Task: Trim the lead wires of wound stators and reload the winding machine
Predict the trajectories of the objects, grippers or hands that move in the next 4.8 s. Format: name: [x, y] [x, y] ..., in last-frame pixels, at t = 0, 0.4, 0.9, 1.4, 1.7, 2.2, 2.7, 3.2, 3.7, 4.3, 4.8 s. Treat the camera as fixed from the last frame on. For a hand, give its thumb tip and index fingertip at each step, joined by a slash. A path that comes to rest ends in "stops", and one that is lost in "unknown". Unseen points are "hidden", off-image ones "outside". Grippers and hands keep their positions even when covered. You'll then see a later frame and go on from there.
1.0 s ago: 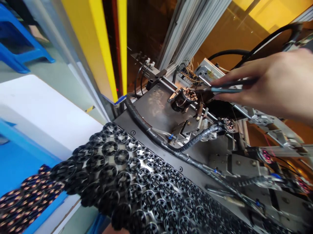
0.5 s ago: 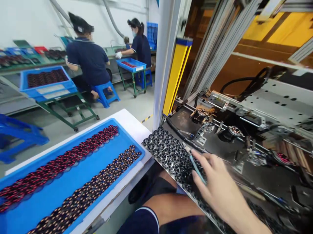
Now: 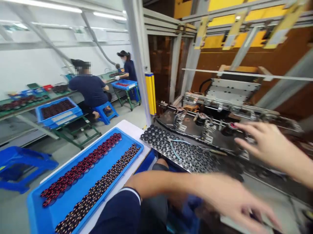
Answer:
red-wound stator: [201, 117] [201, 117] [238, 122] [233, 123] [234, 123] [240, 120] [200, 149] stops
red-wound stator: [233, 127] [233, 127] [280, 135] [276, 135] [276, 135] [289, 130] [209, 153] stops
copper-wound stator: [202, 115] [202, 115] [202, 115] [202, 115] [202, 115] [202, 115] [202, 115] [202, 115] [202, 114] [202, 110] [202, 156]
right hand: [233, 138]/[226, 127] [278, 138]/[281, 134] [270, 141]/[272, 136] [270, 141]/[273, 138] [267, 139]/[272, 138] [282, 131]/[285, 133] [210, 155]/[212, 155] [218, 120]/[218, 119] [203, 119]/[202, 115] [200, 115]/[204, 113] [203, 159]/[204, 162]

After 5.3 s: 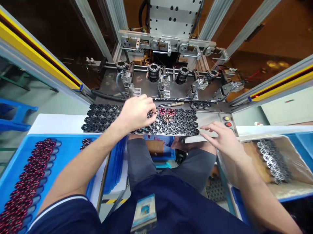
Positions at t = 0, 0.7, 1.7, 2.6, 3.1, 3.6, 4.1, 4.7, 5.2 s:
unwound steel stator with black ends: hidden [188, 131] [227, 127] [184, 66] [183, 69] stops
unwound steel stator with black ends: hidden [210, 137] [222, 131] [209, 72] [212, 73] stops
unwound steel stator with black ends: hidden hidden hidden hidden hidden hidden [195, 126] [226, 145] [123, 40]
unwound steel stator with black ends: hidden hidden hidden [192, 125] [192, 125] [192, 125] [211, 131] [228, 137] [158, 53]
left hand: [153, 112]/[150, 113] [191, 133]/[190, 132] [226, 140]/[229, 119] [185, 76]/[183, 62] [189, 69]/[184, 62] [195, 87]/[194, 76] [193, 128]/[195, 130] [227, 160]/[220, 135] [128, 58]/[125, 38]
right hand: [201, 132]/[200, 130] [220, 146]/[221, 144] [243, 137]/[245, 121] [211, 63]/[212, 64] [212, 63]/[212, 63] [199, 128]/[198, 123] [214, 135]/[218, 131] [232, 152]/[238, 135] [153, 62]/[157, 50]

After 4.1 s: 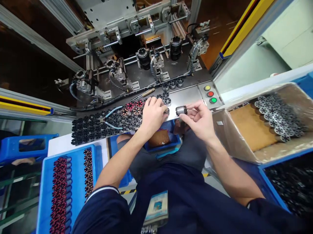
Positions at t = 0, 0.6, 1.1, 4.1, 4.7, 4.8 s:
copper-wound stator: [125, 112] [125, 112] [125, 112] [124, 118] [111, 137] [127, 155]
unwound steel stator with black ends: [166, 111] [120, 137] [54, 56] [80, 79] stops
unwound steel stator with black ends: [181, 111] [156, 121] [92, 53] [110, 67] stops
left hand: [166, 114]/[167, 115] [134, 149]/[127, 125] [73, 70]/[55, 53] [130, 118]/[123, 110] [122, 137]/[102, 124] [135, 151]/[117, 138]
right hand: [177, 116]/[185, 110] [144, 138]/[149, 118] [92, 64]/[89, 50] [163, 48]/[164, 36] [206, 107]/[209, 102] [207, 105]/[209, 101]

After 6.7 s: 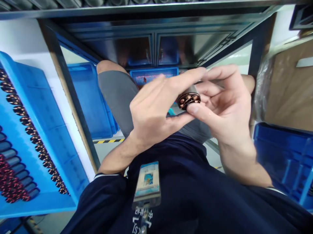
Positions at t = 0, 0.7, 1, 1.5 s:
copper-wound stator: [189, 98] [185, 107] [182, 112] [184, 119]
left hand: [195, 102]/[198, 80] [191, 105]/[187, 97] [191, 110]/[187, 100] [190, 121]/[187, 110]
right hand: [186, 107]/[203, 80] [193, 95]/[197, 91] [193, 93]/[192, 95] [190, 109]/[189, 107]

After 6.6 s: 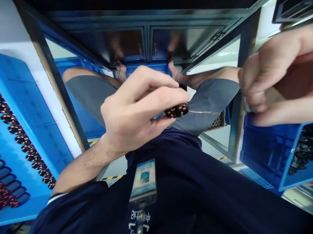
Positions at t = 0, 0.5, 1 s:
left hand: [183, 107]/[187, 100] [190, 117]/[187, 102] unknown

